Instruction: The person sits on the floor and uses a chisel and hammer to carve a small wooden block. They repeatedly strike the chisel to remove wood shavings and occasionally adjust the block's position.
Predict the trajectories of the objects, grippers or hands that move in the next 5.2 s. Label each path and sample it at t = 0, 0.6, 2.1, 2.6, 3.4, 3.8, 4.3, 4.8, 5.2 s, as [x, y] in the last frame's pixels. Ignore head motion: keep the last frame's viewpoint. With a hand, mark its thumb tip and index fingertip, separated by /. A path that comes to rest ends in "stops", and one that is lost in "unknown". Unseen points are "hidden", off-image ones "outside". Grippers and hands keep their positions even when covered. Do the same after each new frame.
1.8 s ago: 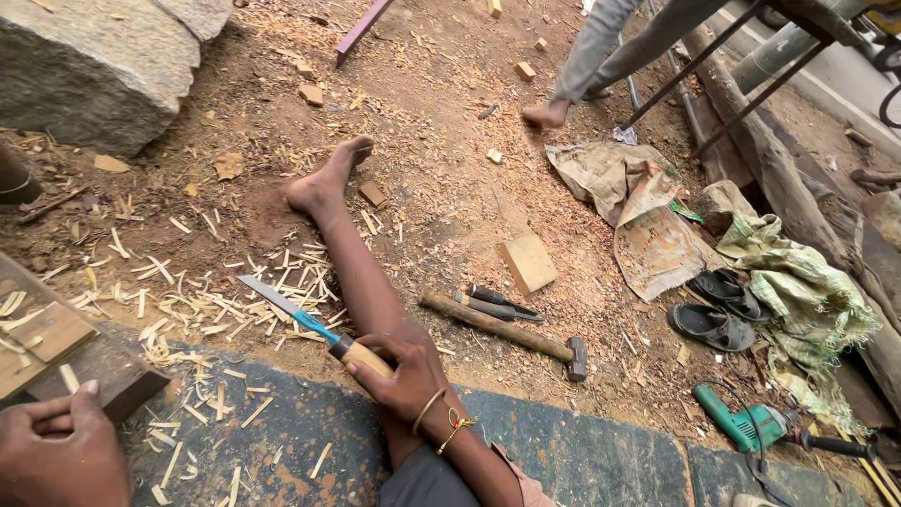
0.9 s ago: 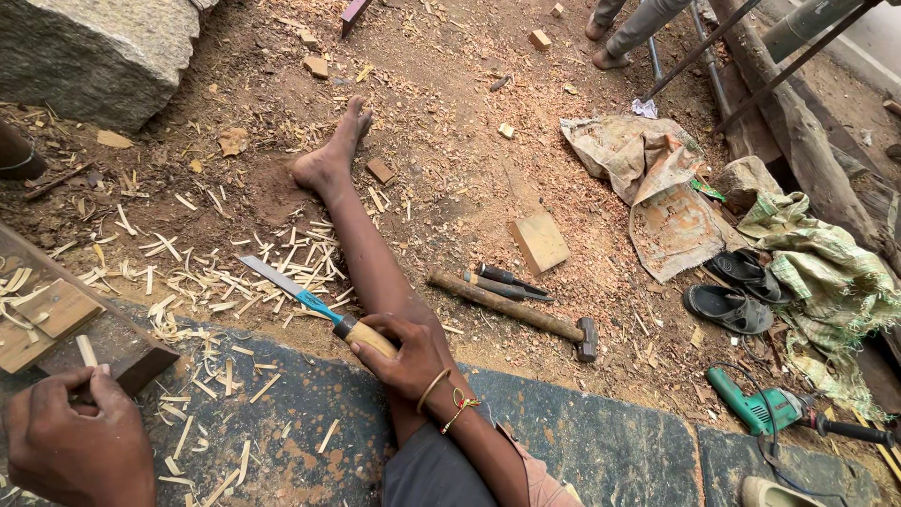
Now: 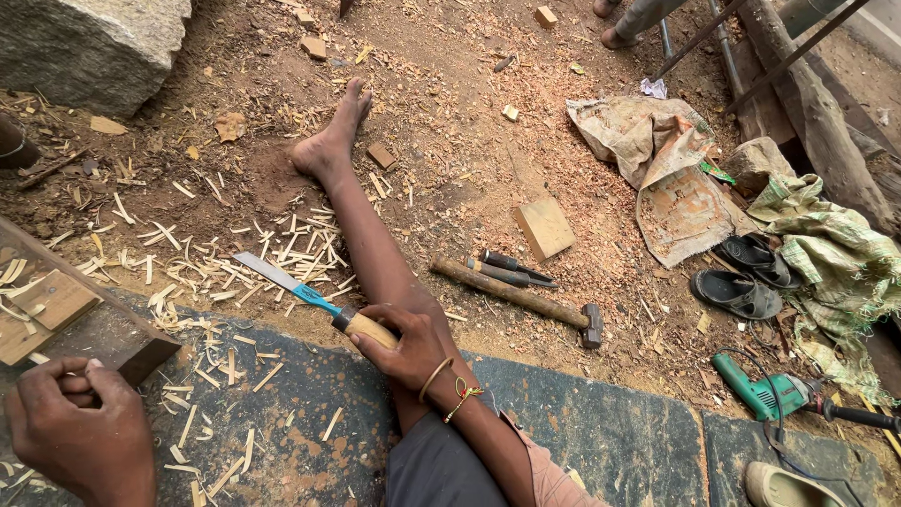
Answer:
blue chisel with wooden handle: [318, 301] [319, 299] [325, 289] [282, 324] [271, 345] [258, 353] [225, 363] [216, 364] [234, 353]
thin pale wooden strip: [44, 361] [65, 366] [80, 341] [63, 331] [70, 325] [77, 324] stops
left hand: [87, 380]/[83, 387] [88, 376]/[65, 383] [104, 361]/[81, 354] [106, 335]/[77, 336] [106, 334]/[94, 331] [110, 333]/[96, 334] [115, 340]/[95, 335] [145, 355]/[105, 339] [139, 355]/[110, 335]
right hand: [353, 339]/[360, 315] [358, 337]/[364, 313] [365, 328]/[371, 302] [345, 369]/[328, 325] [331, 394]/[314, 349] [319, 400]/[302, 356] [294, 403]/[271, 366] [285, 407]/[262, 369] [298, 401]/[278, 362]

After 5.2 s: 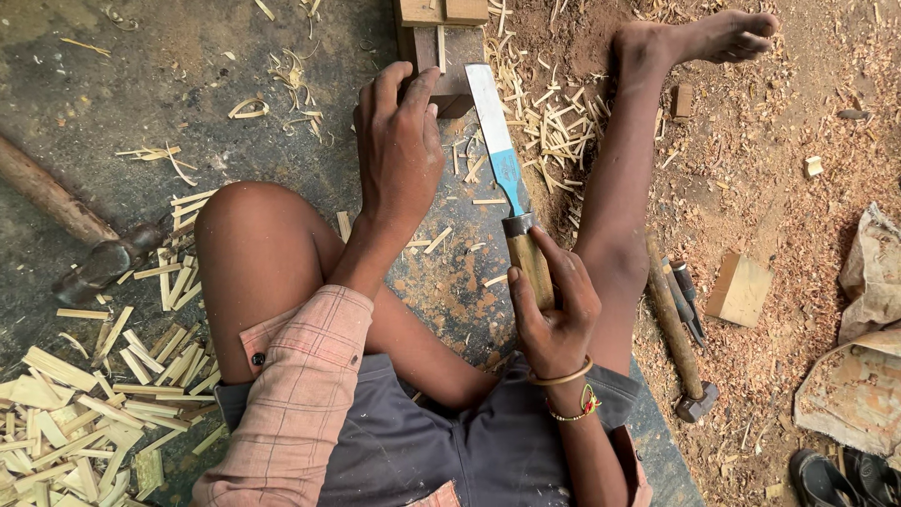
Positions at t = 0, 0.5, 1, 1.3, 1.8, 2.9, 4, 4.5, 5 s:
blue chisel with wooden handle: [511, 186] [499, 180] [497, 176] [496, 182] [495, 185] [481, 176] [485, 155] [582, 130] [524, 160]
left hand: [428, 108]/[428, 72] [449, 126]/[453, 93] [456, 136]/[449, 89] [452, 137]/[447, 93] [450, 134]/[445, 98] [468, 175]/[468, 114] [434, 145]/[438, 68] [438, 126]/[435, 59] [443, 111]/[437, 77]
right hand: [516, 269]/[537, 227] [509, 265]/[527, 220] [507, 262]/[525, 218] [509, 265]/[526, 221] [508, 267]/[522, 221] [488, 262]/[500, 206] [489, 241]/[510, 195] [540, 239]/[589, 198] [521, 248]/[556, 200]

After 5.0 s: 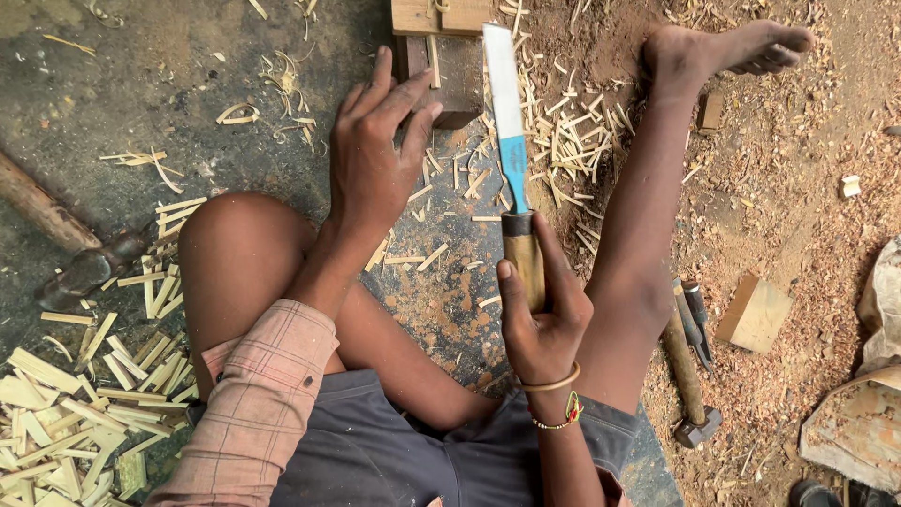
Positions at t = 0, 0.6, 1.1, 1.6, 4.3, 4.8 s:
blue chisel with wooden handle: [514, 169] [480, 185] [477, 189] [481, 197] [466, 192] [464, 187]
thin pale wooden strip: [434, 62] [422, 63] [420, 61] [416, 69] hidden hidden
left hand: [432, 110]/[427, 74] [429, 87]/[420, 83] [423, 80]/[419, 74] [428, 86]/[418, 83] [407, 93]/[395, 97] unknown
right hand: [507, 263]/[546, 214] [484, 271]/[513, 223] [484, 276]/[508, 227] [485, 284]/[511, 237] [476, 271]/[492, 223] [478, 269]/[494, 221]

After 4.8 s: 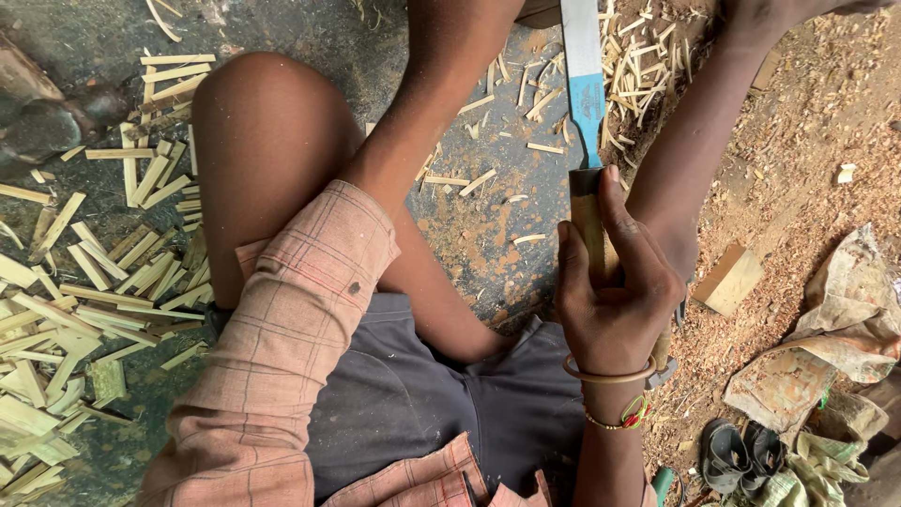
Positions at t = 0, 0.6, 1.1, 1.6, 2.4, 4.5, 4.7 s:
blue chisel with wooden handle: [587, 120] [575, 86] [589, 113] [591, 82] [599, 132] [631, 113] [632, 111]
right hand: [572, 222]/[616, 171] [549, 180]/[595, 128] [565, 212]/[613, 163] [563, 196]/[609, 144] [562, 228]/[611, 189] [585, 216]/[634, 172] [582, 217]/[632, 167]

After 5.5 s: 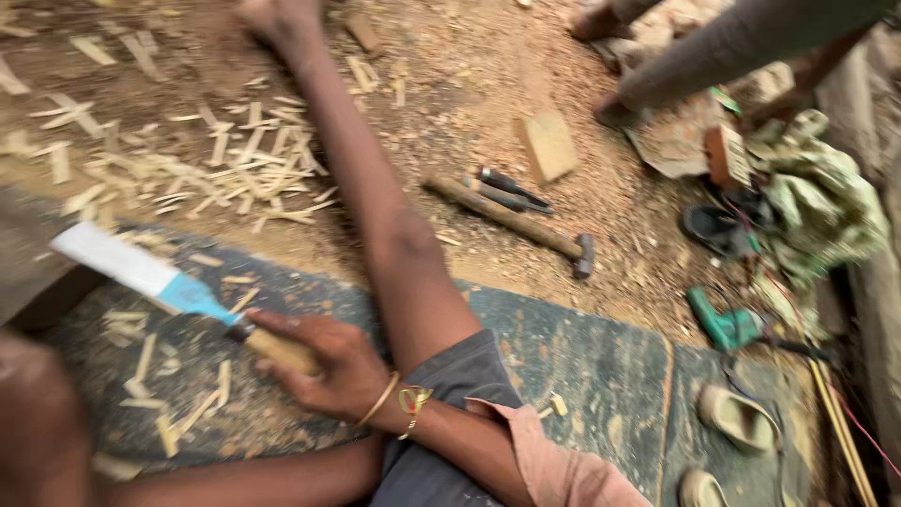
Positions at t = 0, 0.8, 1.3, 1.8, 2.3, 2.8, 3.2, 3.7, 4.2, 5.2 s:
blue chisel with wooden handle: [193, 299] [175, 326] [141, 292] [152, 302] [151, 313] [116, 311] [139, 294] [258, 300] [255, 284] [241, 301]
right hand: [270, 367]/[256, 312] [256, 378]/[228, 330] [252, 344]/[209, 297] [257, 349]/[210, 306] [244, 359]/[209, 315] [213, 364]/[169, 317] [216, 370]/[207, 297] [307, 367]/[305, 307] [302, 350]/[300, 292] [296, 360]/[286, 309]

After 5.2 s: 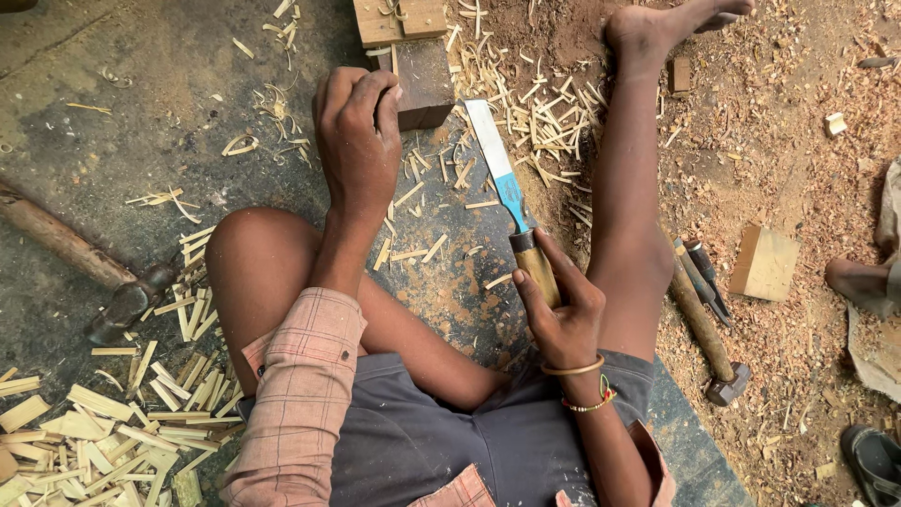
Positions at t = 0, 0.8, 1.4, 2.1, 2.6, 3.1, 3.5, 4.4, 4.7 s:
blue chisel with wooden handle: [512, 201] [459, 177] [450, 149] [477, 163] [546, 253] [602, 236] [616, 254] [598, 260] [594, 265]
thin pale wooden strip: [394, 65] [396, 62] [397, 68] [398, 65] [423, 109] hidden hidden hidden hidden
left hand: [391, 90]/[388, 83] [393, 87]/[387, 86] [393, 88]/[388, 86] [388, 91]/[388, 73] [407, 128]/[405, 126] [511, 171]/[507, 163] [510, 235]/[503, 216] [209, 385]/[183, 368] [192, 360]/[170, 348]
right hand: [516, 271]/[540, 227] [479, 252]/[492, 201] [467, 234]/[480, 180] [479, 243]/[502, 192] [543, 317]/[563, 279] [572, 297]/[583, 265] [581, 313]/[587, 281] [564, 327]/[569, 317] [562, 331]/[567, 321]

